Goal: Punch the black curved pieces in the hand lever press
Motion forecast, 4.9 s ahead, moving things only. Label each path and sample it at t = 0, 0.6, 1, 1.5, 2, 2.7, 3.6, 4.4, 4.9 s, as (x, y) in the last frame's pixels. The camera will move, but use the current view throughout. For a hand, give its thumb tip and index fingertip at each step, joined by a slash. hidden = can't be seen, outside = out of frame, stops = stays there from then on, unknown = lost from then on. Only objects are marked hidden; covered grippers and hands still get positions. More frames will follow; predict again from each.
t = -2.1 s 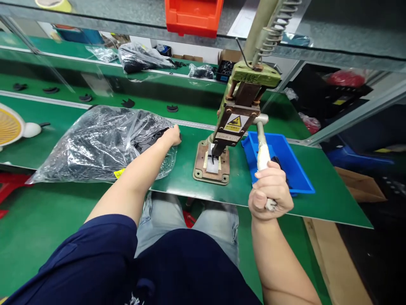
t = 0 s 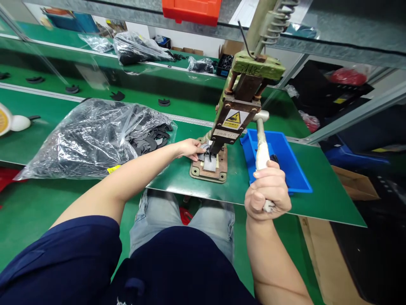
press lever with taped handle: (263, 156) (263, 156) (263, 156) (263, 155) (303, 139) (337, 110) stops
black curved piece: (210, 157) (210, 157) (210, 157) (210, 157) (210, 157) (208, 176) (200, 180) (194, 115) (193, 109)
black curved piece: (203, 153) (203, 153) (203, 153) (203, 153) (203, 154) (195, 173) (194, 183) (191, 118) hidden
left hand: (209, 152)/(200, 150) (209, 151)/(203, 150) (209, 151)/(203, 150) (210, 153)/(203, 151) (210, 152)/(203, 152) (204, 175)/(193, 174) (204, 174)/(190, 175) (195, 115)/(192, 120) (195, 149)/(190, 151)
right hand: (256, 192)/(253, 193) (256, 191)/(255, 196) (256, 191)/(254, 195) (256, 191)/(254, 194) (322, 163)/(345, 128) (197, 177)/(202, 175) (201, 184)/(200, 182) (263, 170)/(261, 166) (257, 176)/(260, 171)

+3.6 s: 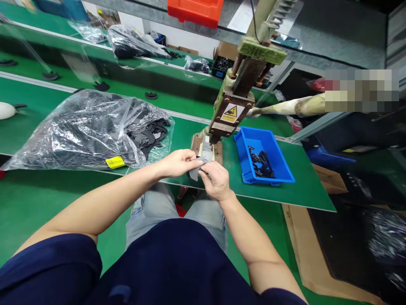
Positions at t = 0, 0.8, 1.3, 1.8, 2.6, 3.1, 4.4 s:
press lever with taped handle: (308, 106) (308, 106) (308, 106) (308, 106) (308, 106) (308, 106) (256, 147)
black curved piece: (202, 168) (194, 109) (201, 102) stops
black curved piece: (195, 172) (189, 114) hidden hidden hidden hidden hidden
thin black strip: hidden hidden hidden (271, 157) (214, 176) (208, 179) (205, 147)
left hand: (204, 163)/(191, 165) (193, 111)/(190, 116) (193, 143)/(188, 146) (191, 153)/(187, 154) (204, 179)/(209, 176) (199, 185)/(203, 181) (206, 149)/(206, 150)
right hand: (200, 173)/(199, 172) (255, 162)/(253, 159) (249, 170)/(251, 165) (264, 158)/(264, 162) (212, 181)/(208, 178) (208, 186)/(204, 181) (245, 170)/(251, 177)

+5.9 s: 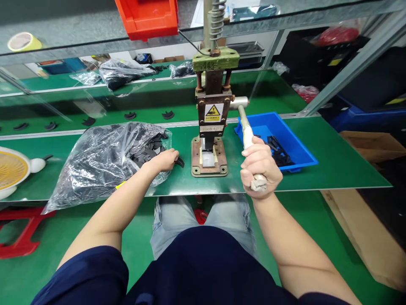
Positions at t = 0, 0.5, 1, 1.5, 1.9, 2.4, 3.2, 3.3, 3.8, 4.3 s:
black curved piece: (180, 162) (189, 146) (202, 155) (203, 155) (206, 153) stops
black curved piece: hidden hidden hidden hidden hidden (152, 152) (197, 151) stops
left hand: (173, 163)/(177, 161) (191, 148)/(186, 148) (207, 148)/(199, 151) (208, 149)/(202, 151) (187, 155)/(188, 153) (148, 158)/(153, 151) (201, 149)/(195, 153) (201, 148)/(196, 153) (204, 149)/(198, 153) (205, 149)/(196, 153)
right hand: (239, 170)/(245, 174) (240, 170)/(246, 175) (240, 171)/(245, 175) (242, 171)/(246, 174) (241, 168)/(246, 173) (242, 168)/(246, 172) (241, 167)/(246, 173) (241, 168)/(246, 173) (242, 169)/(247, 173) (249, 156)/(256, 149)

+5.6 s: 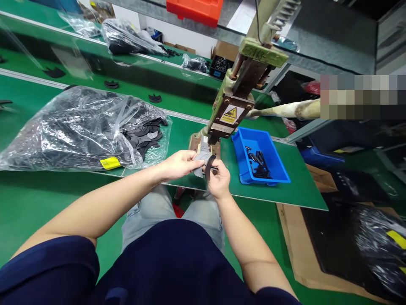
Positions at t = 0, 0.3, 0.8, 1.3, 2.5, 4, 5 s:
press lever with taped handle: (314, 108) (314, 108) (314, 108) (314, 108) (314, 108) (314, 108) (259, 148)
black curved piece: (209, 166) (204, 166) (207, 167) (197, 153) (188, 105) stops
black curved piece: (200, 164) (197, 164) (201, 173) (193, 158) hidden hidden hidden
thin black strip: hidden hidden hidden hidden (259, 158) (204, 164) (209, 147)
left hand: (210, 162)/(194, 166) (202, 159)/(193, 159) (208, 166)/(194, 172) (201, 158)/(196, 157) (191, 141)/(186, 141) (195, 163)/(196, 161) (194, 147)/(197, 144)
right hand: (204, 169)/(205, 167) (206, 172)/(205, 168) (208, 176)/(207, 171) (216, 173)/(217, 164) (255, 161)/(257, 160) (242, 172)/(229, 167) (243, 176)/(247, 182)

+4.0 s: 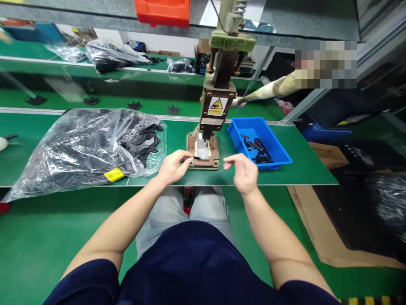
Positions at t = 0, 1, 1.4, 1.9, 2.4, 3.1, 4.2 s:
press lever with taped handle: (285, 85) (248, 133) stops
thin black strip: (199, 158) (203, 143) (205, 143) (205, 143) (205, 143) hidden hidden
black curved piece: hidden hidden (151, 139) (154, 130) (190, 144) (195, 145) (199, 147)
left hand: (192, 160)/(194, 158) (191, 145)/(194, 143) (149, 145)/(149, 138) (157, 135)/(154, 129) (191, 147)/(187, 144) (201, 139)/(194, 142) (204, 144)/(200, 144)
right hand: (238, 159)/(225, 158) (239, 163)/(243, 168) stops

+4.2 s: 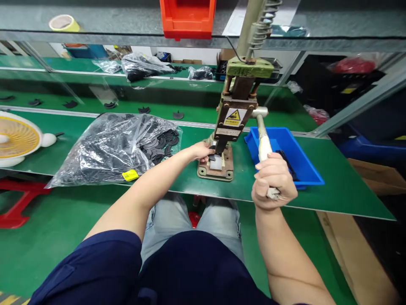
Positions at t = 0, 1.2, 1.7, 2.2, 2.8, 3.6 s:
black curved piece: hidden (179, 130) (180, 142) (198, 153) (207, 153) (207, 155)
left hand: (218, 153)/(213, 154) (181, 132)/(180, 132) (190, 133)/(184, 139) (204, 147)/(198, 150) (212, 152)/(207, 155) (214, 152)/(205, 156)

